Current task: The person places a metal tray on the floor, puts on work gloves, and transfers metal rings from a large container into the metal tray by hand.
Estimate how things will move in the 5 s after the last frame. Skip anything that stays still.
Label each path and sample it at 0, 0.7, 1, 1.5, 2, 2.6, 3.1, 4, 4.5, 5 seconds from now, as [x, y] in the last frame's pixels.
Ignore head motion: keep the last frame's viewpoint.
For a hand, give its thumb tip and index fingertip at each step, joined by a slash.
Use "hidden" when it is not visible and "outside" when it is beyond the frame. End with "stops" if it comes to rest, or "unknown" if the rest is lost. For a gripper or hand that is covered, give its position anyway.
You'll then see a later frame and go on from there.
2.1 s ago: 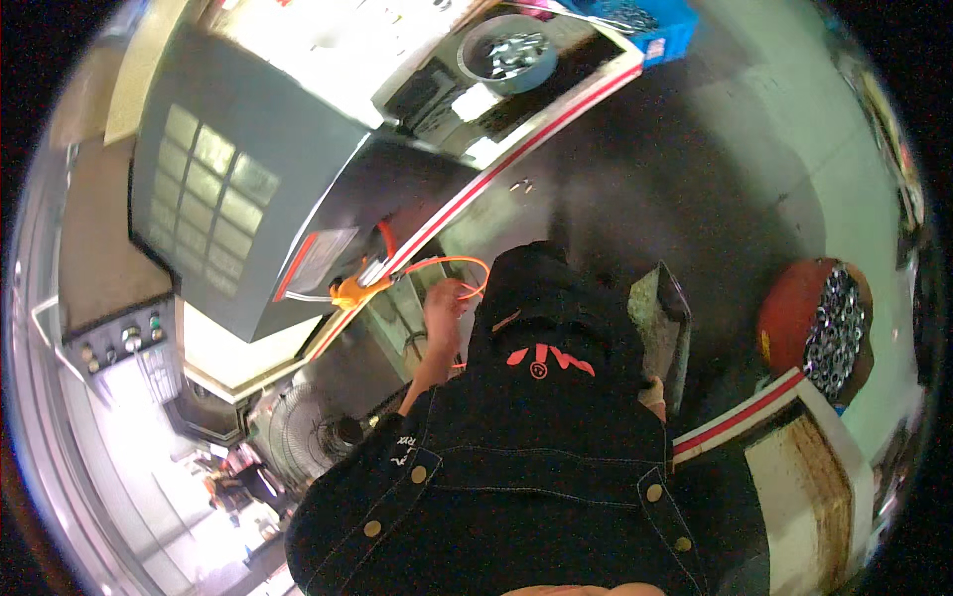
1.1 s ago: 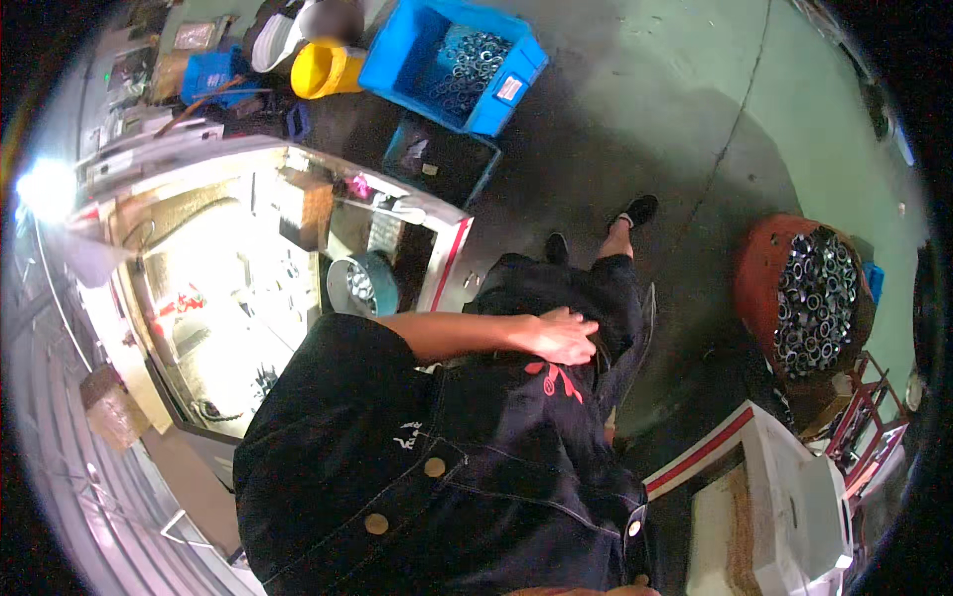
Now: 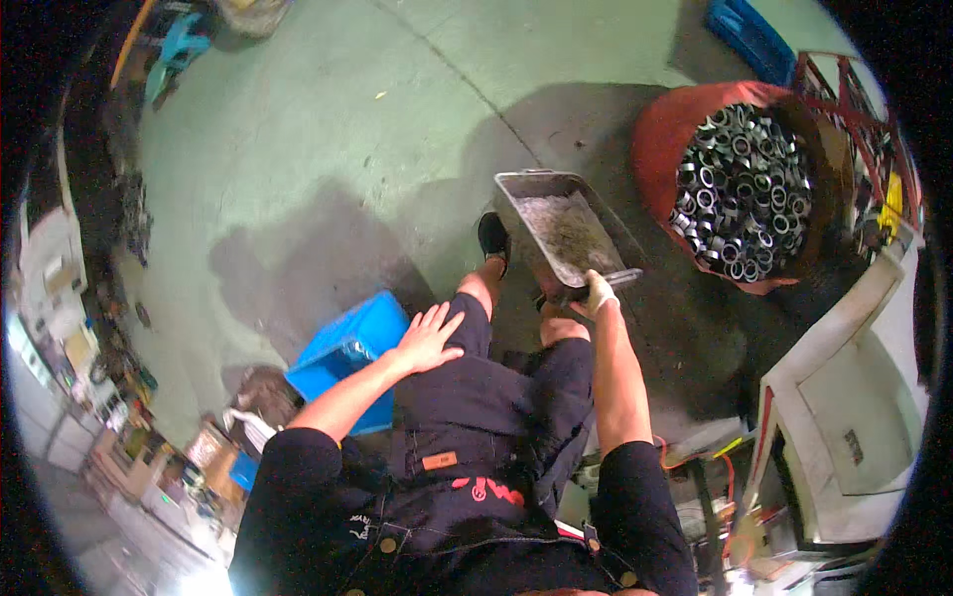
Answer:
gray rectangular tray: [567, 231] [566, 177] [572, 184] stops
left hand: [466, 355]/[469, 316] [500, 260]/[494, 241] [525, 215]/[524, 200] [615, 96]/[616, 88] [580, 117]/[581, 112] [582, 126]/[581, 123] [583, 128]/[583, 124] [584, 130]/[584, 124] [590, 130]/[591, 127] [592, 136]/[594, 132]
right hand: [589, 271]/[584, 275] [576, 242]/[576, 243] [690, 215]/[702, 194] [689, 191]/[707, 170] [685, 202]/[694, 180] [693, 194]/[695, 175] [695, 184]/[700, 166] [689, 186]/[689, 153] [693, 180]/[702, 156] [697, 166]/[702, 153]

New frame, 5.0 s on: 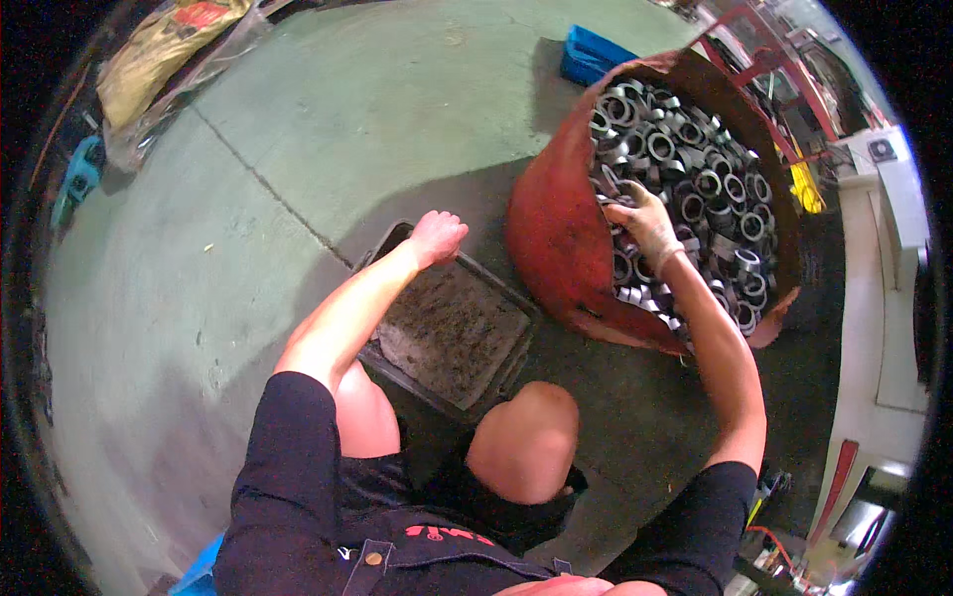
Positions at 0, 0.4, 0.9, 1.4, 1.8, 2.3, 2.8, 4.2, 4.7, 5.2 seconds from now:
handful of metal rings: [614, 195] [666, 200] [478, 300] [452, 319] [459, 326] [443, 308] stops
left hand: [451, 244]/[452, 237] [434, 228]/[429, 224] [437, 213]/[436, 202] [456, 230]/[466, 201] [478, 209]/[487, 207] [400, 211]/[407, 202] [356, 552]/[353, 547] outside [397, 594]/[390, 592] outside
right hand: [605, 206]/[605, 189] [688, 221]/[671, 175] [473, 310]/[469, 284] [464, 321]/[474, 301] [476, 334]/[488, 317] [486, 289]/[490, 282] [422, 343]/[421, 322] [443, 301]/[447, 298] [465, 283]/[468, 283] [449, 294]/[449, 285]

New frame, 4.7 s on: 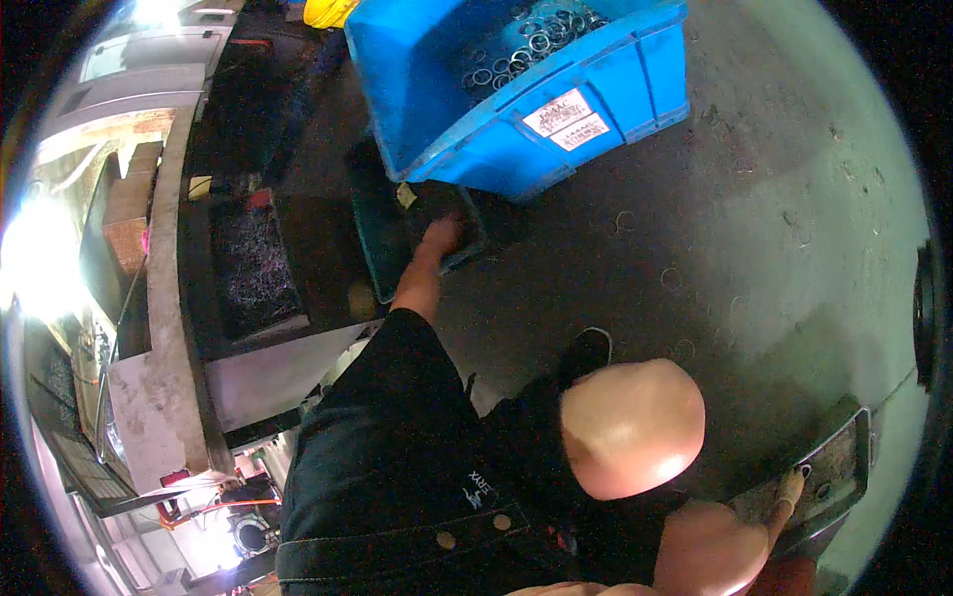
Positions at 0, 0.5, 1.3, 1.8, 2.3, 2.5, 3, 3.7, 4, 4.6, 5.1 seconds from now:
gray work glove: hidden hidden [742, 314] [817, 393] [822, 412] [820, 427] [813, 411] [836, 395] [829, 394] [828, 365] [839, 379]
left hand: [456, 225]/[457, 214] [428, 219]/[430, 206] [736, 296]/[734, 294] [834, 392]/[833, 387] [822, 398]/[820, 399] [829, 403]/[831, 406] [838, 389]/[820, 408] [855, 364]/[853, 372] [852, 380]/[847, 382] [815, 402]/[826, 381] [816, 393]/[827, 392]
right hand: [785, 473]/[781, 471] [788, 458]/[790, 455] [770, 384]/[806, 358] [814, 397]/[830, 391] [842, 449]/[851, 415] [840, 452]/[843, 410] [839, 442]/[842, 415] [835, 431]/[834, 418] [801, 396]/[825, 390] [809, 386]/[827, 389] [810, 388]/[816, 392]

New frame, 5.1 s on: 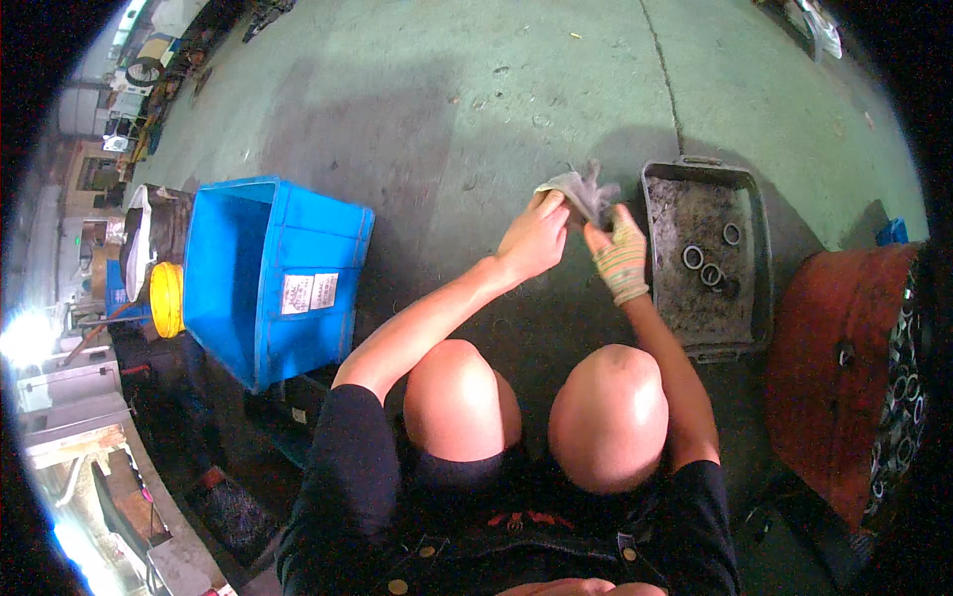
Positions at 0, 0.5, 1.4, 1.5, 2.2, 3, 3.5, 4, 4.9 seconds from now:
gray work glove: [581, 194] [553, 203] [576, 208] [578, 210] [545, 203] [551, 212] [567, 220] [560, 201] [543, 190]
left hand: [565, 226]/[574, 212] [538, 202]/[546, 183] [560, 217]/[569, 214] [559, 218]/[565, 215] [537, 189]/[554, 185] [531, 183]/[568, 194] [541, 191]/[574, 203] [565, 199]/[576, 193] [548, 192]/[558, 187]
right hand: [584, 228]/[596, 221] [543, 265]/[550, 238] [586, 228]/[588, 218] [581, 231]/[584, 221] [558, 244]/[563, 233] [601, 213]/[605, 191] [614, 214]/[618, 202] [565, 222]/[578, 200] [552, 208]/[559, 201]

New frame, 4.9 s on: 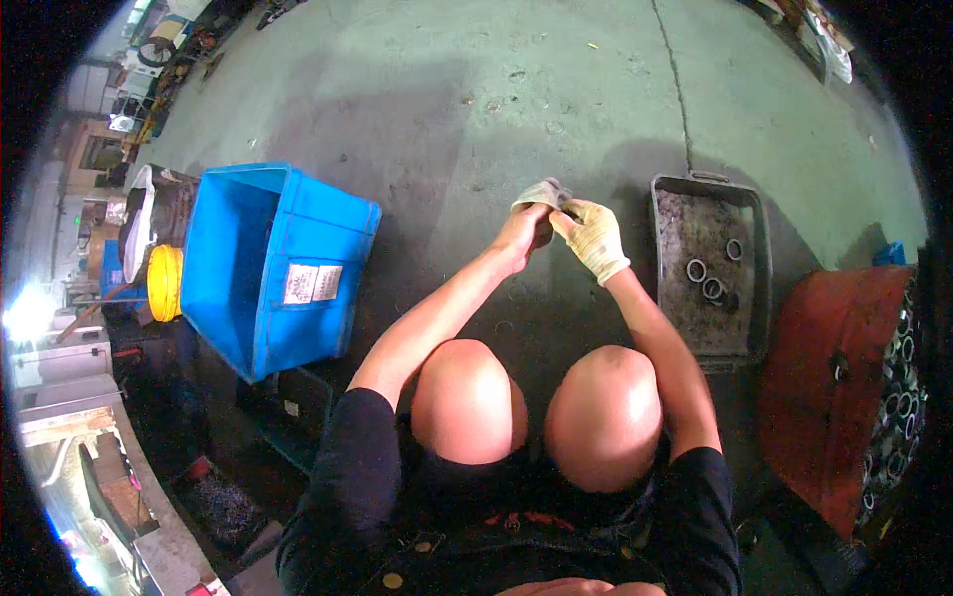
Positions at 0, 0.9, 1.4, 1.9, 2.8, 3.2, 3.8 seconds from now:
gray work glove: [542, 195] [549, 216] [506, 193] [506, 196] [519, 205] [526, 224] [532, 211]
left hand: [546, 197]/[556, 193] [568, 228]/[575, 227] [501, 168]/[520, 152] [504, 164]/[530, 149] [549, 213]/[541, 167] [535, 180]/[545, 183] [505, 167]/[538, 152]
right hand: [550, 213]/[557, 207] [539, 255]/[540, 251] [524, 263]/[538, 271] [527, 256]/[535, 272] [542, 268]/[553, 265] [521, 294]/[534, 295] [547, 245]/[542, 253]

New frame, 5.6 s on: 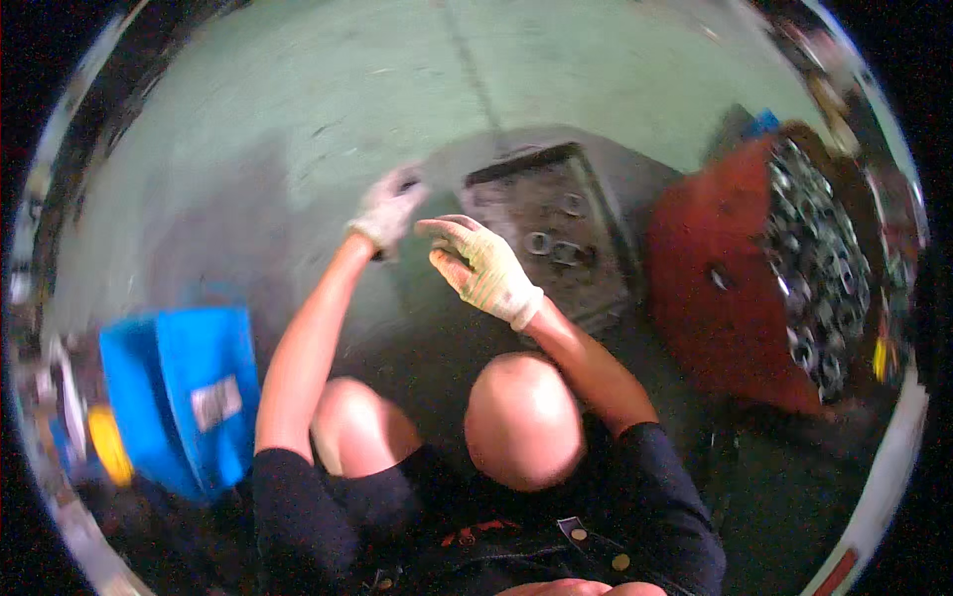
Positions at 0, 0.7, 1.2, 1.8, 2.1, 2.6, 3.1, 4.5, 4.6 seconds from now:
handful of metal rings: hidden hidden hidden hidden [756, 322] [739, 293] [744, 278] [563, 232] [565, 224]
handful of metal rings: hidden hidden hidden hidden [797, 327] [791, 309] [790, 280] [658, 244] [614, 242]
left hand: [432, 202]/[427, 175] [782, 284]/[813, 258] [752, 336]/[774, 296] [750, 326]/[757, 313] [753, 325]/[764, 318] [742, 310]/[752, 318] [742, 272]/[723, 266] [562, 241]/[561, 237] [567, 236]/[566, 231]
right hand: [448, 261]/[442, 236] [791, 341]/[805, 319] [795, 341]/[817, 310] [797, 343]/[817, 306] [792, 343]/[809, 307] [784, 334]/[800, 288] [775, 270]/[792, 240] [677, 285]/[669, 238] [630, 272]/[620, 238]

